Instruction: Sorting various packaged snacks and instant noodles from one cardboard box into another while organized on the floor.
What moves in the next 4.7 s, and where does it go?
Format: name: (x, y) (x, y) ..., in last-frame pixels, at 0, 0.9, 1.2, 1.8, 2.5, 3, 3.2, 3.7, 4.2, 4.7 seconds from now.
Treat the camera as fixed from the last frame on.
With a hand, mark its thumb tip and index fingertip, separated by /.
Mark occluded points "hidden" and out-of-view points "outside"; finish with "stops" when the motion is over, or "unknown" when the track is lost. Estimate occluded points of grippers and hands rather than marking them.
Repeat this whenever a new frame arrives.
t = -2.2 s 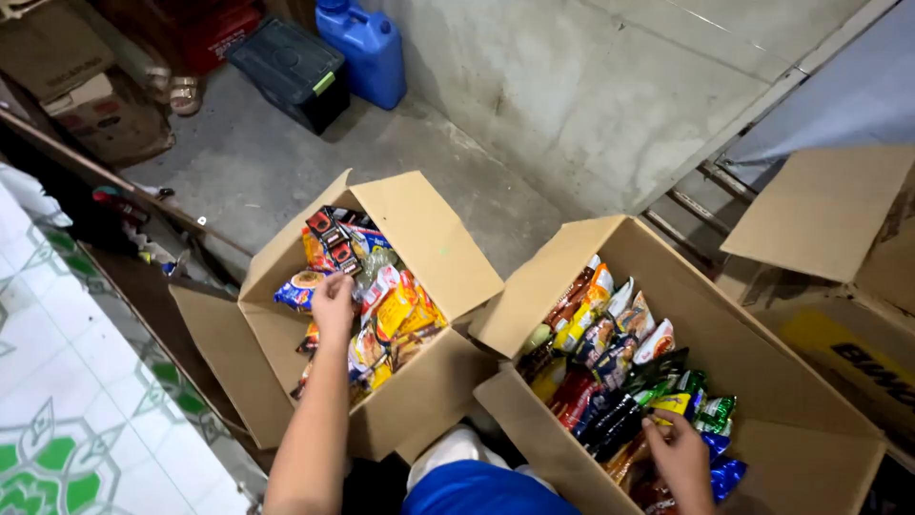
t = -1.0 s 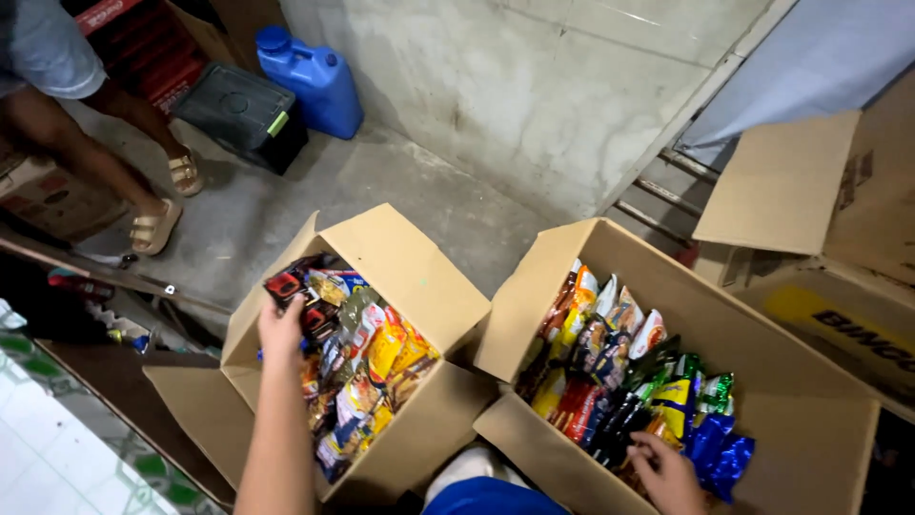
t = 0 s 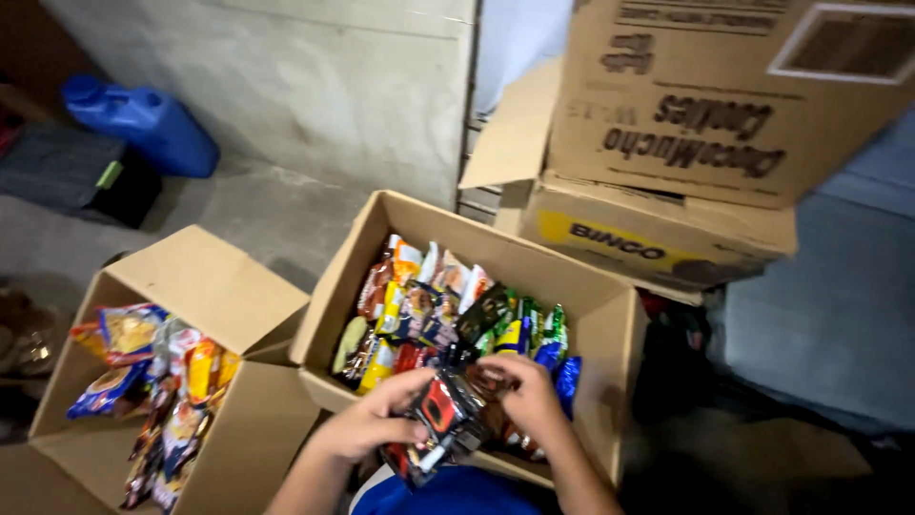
black and red sachet strip: (446, 418) (576, 408) (567, 403) (562, 431) (560, 425) (559, 429) (561, 431) (565, 418) (557, 426) (562, 427)
left hand: (422, 435)/(448, 382) (561, 428)/(548, 404) (550, 410)/(543, 410) (553, 430)/(558, 429) (542, 427)/(542, 430) (541, 408)/(550, 424) (531, 397)/(550, 412) (543, 410)/(537, 434) (534, 424)/(545, 420) (537, 398)/(537, 392)
right hand: (507, 390)/(483, 362) (575, 405)/(564, 383) (584, 401)/(567, 383) (600, 406)/(593, 377) (564, 430)/(566, 411) (597, 414)/(601, 381) (564, 443)/(563, 395) (567, 420)/(570, 393) (609, 393)/(618, 362) (538, 451)/(546, 397)

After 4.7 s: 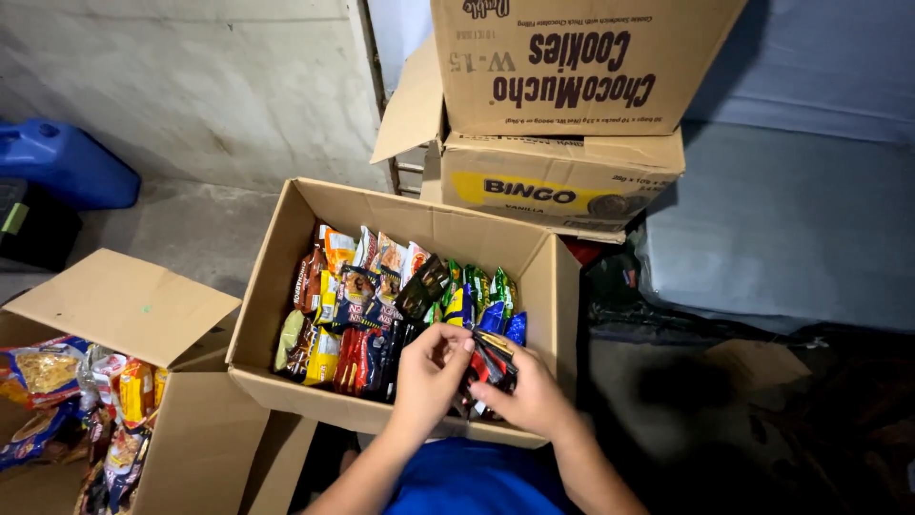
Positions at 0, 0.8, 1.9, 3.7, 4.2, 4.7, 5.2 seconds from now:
black and red sachet strip: (490, 365) (492, 364) (507, 344) (436, 278) (433, 281) stops
left hand: (470, 344)/(471, 340) (467, 377)/(481, 345) (476, 367)/(471, 345) (489, 336)/(487, 331) (406, 290)/(399, 282) (418, 315)/(420, 301) (413, 313)/(406, 313)
right hand: (473, 392)/(479, 342) (552, 325)/(565, 296) (509, 349)/(520, 317) (438, 296)/(464, 285) (437, 299)/(464, 288) (433, 279)/(457, 278) (428, 296)/(455, 279)

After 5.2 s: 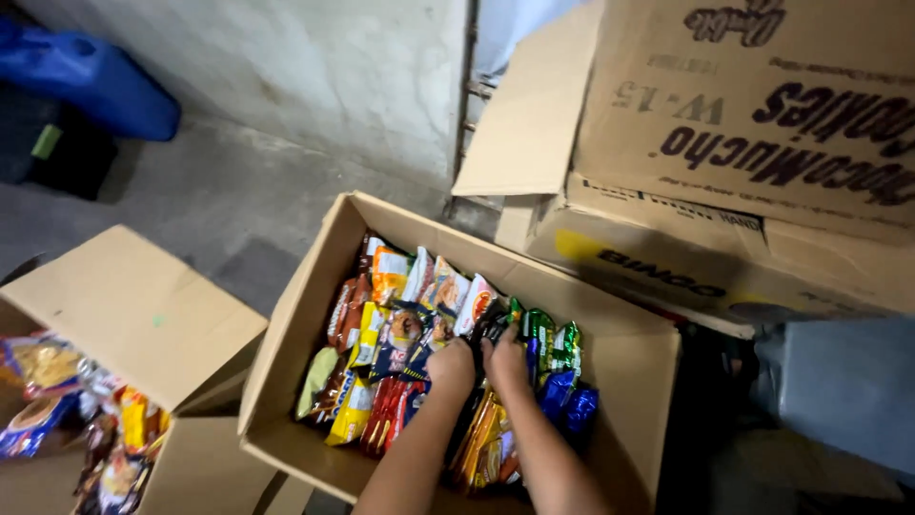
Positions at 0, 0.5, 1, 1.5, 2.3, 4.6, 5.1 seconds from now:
black and red sachet strip: (490, 326) (495, 340) hidden hidden (508, 340) stops
small brown and gold packet: hidden hidden hidden (72, 458) outside (544, 327) (530, 329)
left hand: (462, 352)/(453, 348) (394, 428)/(388, 420) (92, 501)/(87, 503) (120, 444)/(103, 429) outside unknown

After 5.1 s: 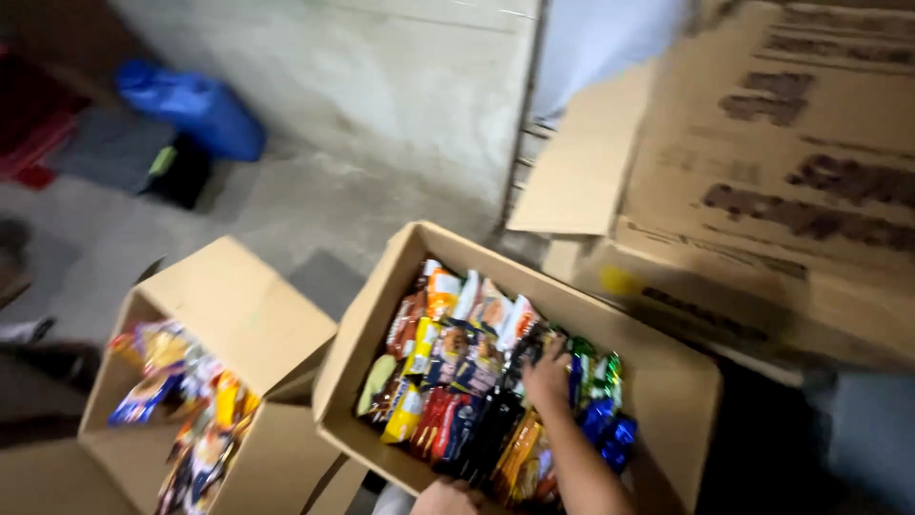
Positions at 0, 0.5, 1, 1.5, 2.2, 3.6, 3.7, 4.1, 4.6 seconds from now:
orange and yellow noodle pack: (227, 399) (227, 399) (227, 399) (223, 377) (160, 399) (584, 367) (578, 365) (577, 365) (576, 357)
right hand: (520, 361)/(564, 336) (529, 359)/(553, 348) (545, 398)/(572, 380) (453, 417)/(473, 392) (413, 430)/(421, 406) (580, 363)/(597, 342) (574, 367)/(591, 344) (570, 367)/(589, 339) (565, 358)/(585, 349)

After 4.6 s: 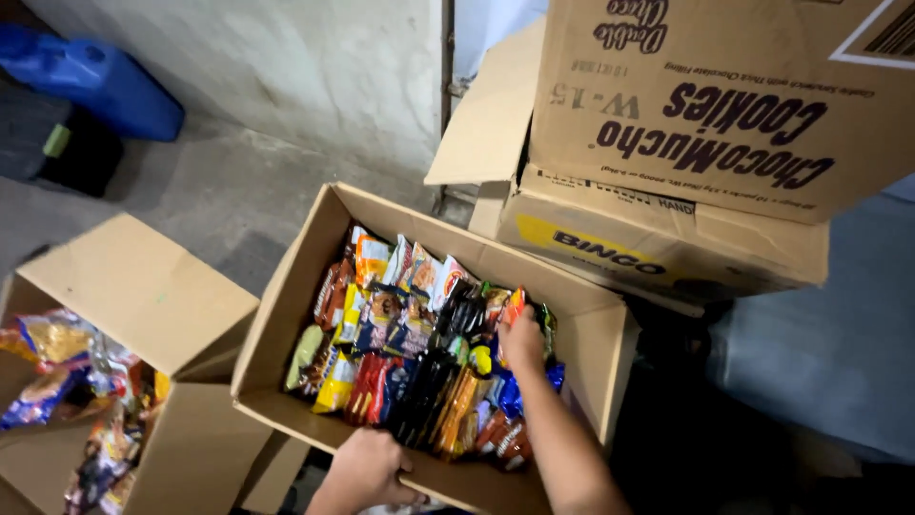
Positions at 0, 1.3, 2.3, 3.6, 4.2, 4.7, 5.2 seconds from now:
orange and yellow noodle pack: (510, 320) (534, 321) (492, 338) stops
orange and yellow noodle pack: (184, 370) (184, 370) (165, 373) (554, 365) (530, 335) (515, 340) (521, 327)
left hand: (413, 500)/(399, 476) (383, 478)/(374, 471) (158, 383)/(145, 370) (383, 462)/(371, 462) (387, 469)/(370, 469) (391, 473)/(368, 475) (397, 478)/(373, 478)
right hand: (499, 322)/(518, 313) (515, 318)/(519, 316) (396, 393)/(416, 364) (551, 366)/(569, 347) (506, 329)/(524, 332) (500, 326)/(515, 323) (495, 327)/(519, 316)

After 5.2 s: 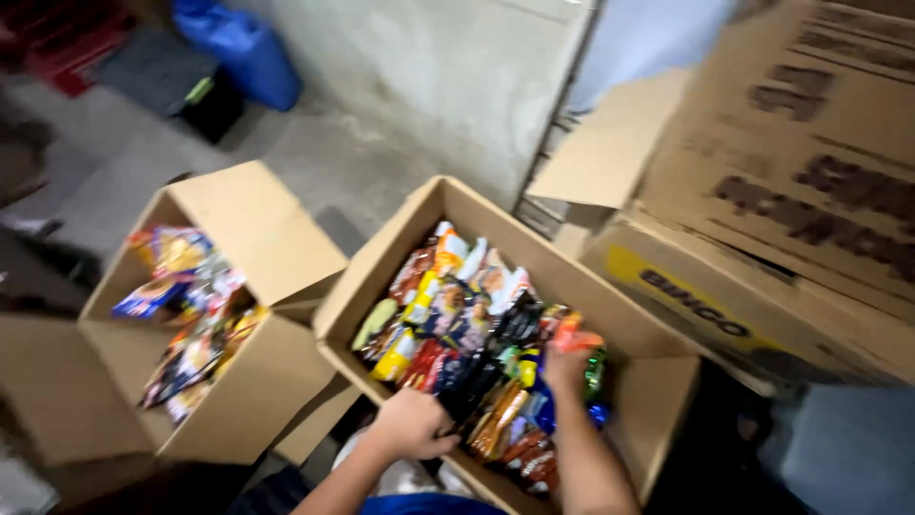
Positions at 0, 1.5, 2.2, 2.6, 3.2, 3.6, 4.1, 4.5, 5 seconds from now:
orange and yellow noodle pack: hidden (263, 313) (170, 293) (366, 354) (605, 374) (584, 348) stops
left hand: (453, 445)/(430, 439) (271, 317)/(253, 308) (139, 315)/(129, 294) (310, 364)/(325, 325) (432, 435)/(425, 429) (433, 439)/(421, 431) (420, 444)/(408, 436) (422, 447)/(406, 440) (351, 388)/(357, 388)
right hand: (552, 340)/(577, 335) (441, 377)/(449, 366) (404, 355)/(407, 345) (398, 394)/(397, 353) (595, 374)/(636, 369) (561, 357)/(591, 356) (563, 345)/(580, 360) (558, 338)/(563, 343) (556, 354)/(589, 348)

